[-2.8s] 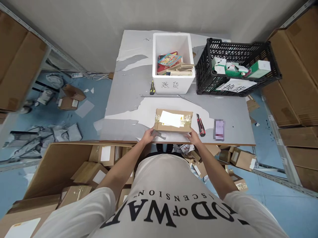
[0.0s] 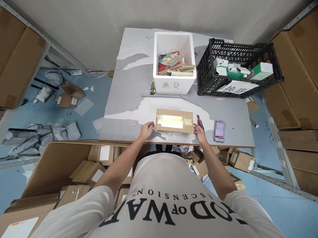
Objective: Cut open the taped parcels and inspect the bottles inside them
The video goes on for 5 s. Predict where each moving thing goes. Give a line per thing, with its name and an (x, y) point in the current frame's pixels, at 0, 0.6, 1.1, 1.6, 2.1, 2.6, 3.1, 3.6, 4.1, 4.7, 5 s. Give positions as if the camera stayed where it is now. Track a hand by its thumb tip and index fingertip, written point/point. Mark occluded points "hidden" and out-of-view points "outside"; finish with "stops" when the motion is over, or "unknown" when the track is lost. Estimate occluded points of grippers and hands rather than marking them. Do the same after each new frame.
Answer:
red and black utility knife: (200, 123) (200, 123) (200, 123) (200, 123) (200, 123) (200, 123) (199, 123) (202, 121) (166, 122) (201, 126) (207, 126)
right hand: (195, 127)/(192, 124) (190, 127)/(189, 130) (189, 124)/(188, 129) (188, 134)/(188, 128) (191, 129)/(189, 133) (192, 125)/(189, 127) (197, 130)/(201, 124) (199, 126)/(202, 119) (174, 126)/(164, 120) (210, 131)/(196, 125) (213, 133)/(206, 124)

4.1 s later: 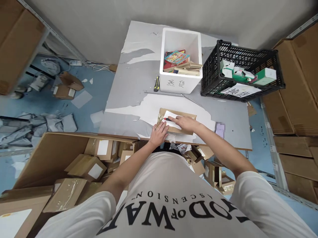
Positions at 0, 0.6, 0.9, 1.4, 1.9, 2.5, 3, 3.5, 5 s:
brown cardboard parcel: (176, 122) (177, 121) (177, 121) (178, 120) (177, 120) (177, 119) (176, 121) (179, 112) (178, 114)
red and black utility knife: (172, 119) (205, 126) (210, 125) (201, 130) (199, 128) (201, 138) (198, 134) (203, 107) (193, 133)
left hand: (167, 134)/(169, 126) (163, 131)/(169, 126) (164, 131)/(169, 125) (173, 134)/(174, 112) (174, 133)/(174, 112) (174, 133)/(174, 111) (164, 107)/(164, 106) (162, 114)/(161, 113) (173, 95)/(174, 95)
right hand: (178, 123)/(167, 118) (212, 130)/(198, 124) (216, 132)/(208, 124) (202, 137)/(202, 128) (201, 136)/(201, 127) (206, 146)/(204, 136) (198, 134)/(197, 134) (202, 105)/(201, 107) (193, 134)/(191, 133)

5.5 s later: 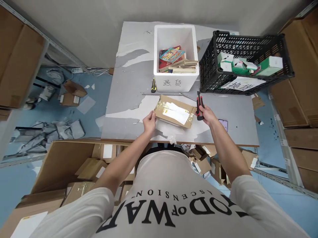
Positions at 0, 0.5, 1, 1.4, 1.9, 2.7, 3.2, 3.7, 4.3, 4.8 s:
red and black utility knife: (200, 106) (196, 105) (193, 118) (188, 119) (191, 129) (199, 125) (194, 127) stops
left hand: (154, 113)/(154, 110) (156, 120)/(151, 115) (173, 128)/(170, 106) (174, 128)/(170, 107) (175, 127)/(169, 106) (168, 131)/(170, 121) (167, 130)/(170, 121) (166, 131)/(169, 122) (163, 130)/(165, 116) (156, 125)/(159, 107)
right hand: (198, 105)/(198, 107) (196, 108)/(196, 107) (198, 127)/(199, 117) (197, 128)/(197, 118) (201, 138)/(199, 128) (197, 132)/(201, 126) (178, 116)/(175, 106) (180, 98)/(182, 98) (179, 115)/(176, 110) (182, 125)/(179, 122)

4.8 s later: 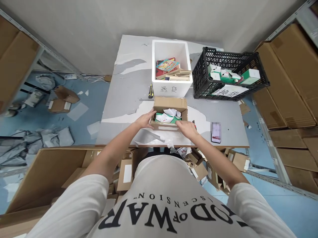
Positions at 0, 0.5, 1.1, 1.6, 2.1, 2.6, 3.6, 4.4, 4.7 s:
brown cardboard parcel: (169, 116) (170, 117) (170, 117) (170, 117) (170, 117) (170, 117) (170, 112) (169, 106) (168, 106)
crumpled white paper: (169, 116) (169, 116) (169, 116) (167, 118) (152, 104) (136, 123) (134, 120) stops
green and white bottle carton: (171, 120) (171, 120) (171, 120) (171, 120) (171, 120) (171, 120) (162, 108) (179, 132) (181, 133)
left hand: (154, 129)/(156, 111) (151, 128)/(158, 115) (164, 124)/(163, 116) (167, 123)/(165, 113) (152, 113)/(152, 105) (136, 127)/(133, 120) (158, 125)/(157, 126) (160, 121)/(163, 116) (178, 137)/(180, 127)
right hand: (179, 127)/(177, 125) (180, 139)/(172, 132) (175, 120)/(177, 113) (169, 121)/(168, 116) (153, 113)/(151, 106) (140, 128)/(135, 120) (162, 118)/(159, 110) (178, 138)/(181, 132) (178, 138)/(180, 131)

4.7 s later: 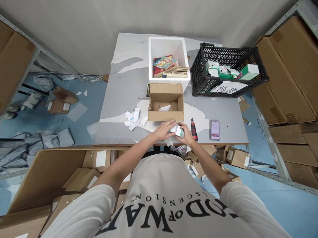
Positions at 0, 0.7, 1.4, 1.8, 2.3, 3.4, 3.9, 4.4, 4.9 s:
cream bottle: hidden hidden hidden hidden (180, 127) (175, 102) (178, 100) (177, 101) (175, 101)
left hand: (176, 135)/(177, 124) (171, 129)/(176, 125) (180, 139)/(177, 122) (178, 138)/(176, 123) (179, 139)/(177, 122) (172, 123)/(167, 118) (164, 115)/(173, 116) (174, 123)/(165, 114) (166, 119)/(166, 116)
right hand: (176, 136)/(178, 129) (178, 137)/(177, 129) (180, 135)/(177, 132) (178, 131)/(174, 130) (189, 128)/(185, 124) (184, 81)/(182, 80) (199, 82)/(188, 75) (187, 83)/(185, 77) (192, 84)/(188, 73)

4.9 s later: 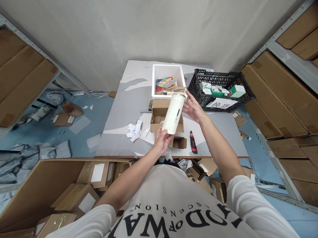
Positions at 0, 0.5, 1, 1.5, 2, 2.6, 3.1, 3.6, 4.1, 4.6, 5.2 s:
green and white bottle carton: (179, 143) (179, 143) (179, 143) (179, 143) (179, 143) (179, 143) (173, 143) (173, 142) (173, 139) (178, 141) (176, 140)
cream bottle: (174, 114) (176, 114) (175, 115) (179, 116) (178, 118) (187, 128) (182, 142) (177, 142) hidden hidden hidden
left hand: (167, 129)/(166, 127) (163, 126)/(174, 128) (173, 133)/(166, 127) (165, 127)/(176, 129) (173, 134)/(170, 130) (174, 155)/(172, 132) (178, 150)/(176, 134) (177, 149)/(175, 134) (177, 148)/(173, 132) (177, 149)/(174, 139) (175, 147)/(175, 140)
right hand: (187, 100)/(184, 92) (186, 101)/(183, 94) (183, 102)/(181, 97) (193, 104)/(183, 92) (186, 106)/(183, 100) (195, 125)/(198, 113) (184, 148)/(185, 134) (178, 148)/(175, 139) (176, 150)/(174, 139) (180, 149)/(181, 142) (176, 147)/(175, 142)

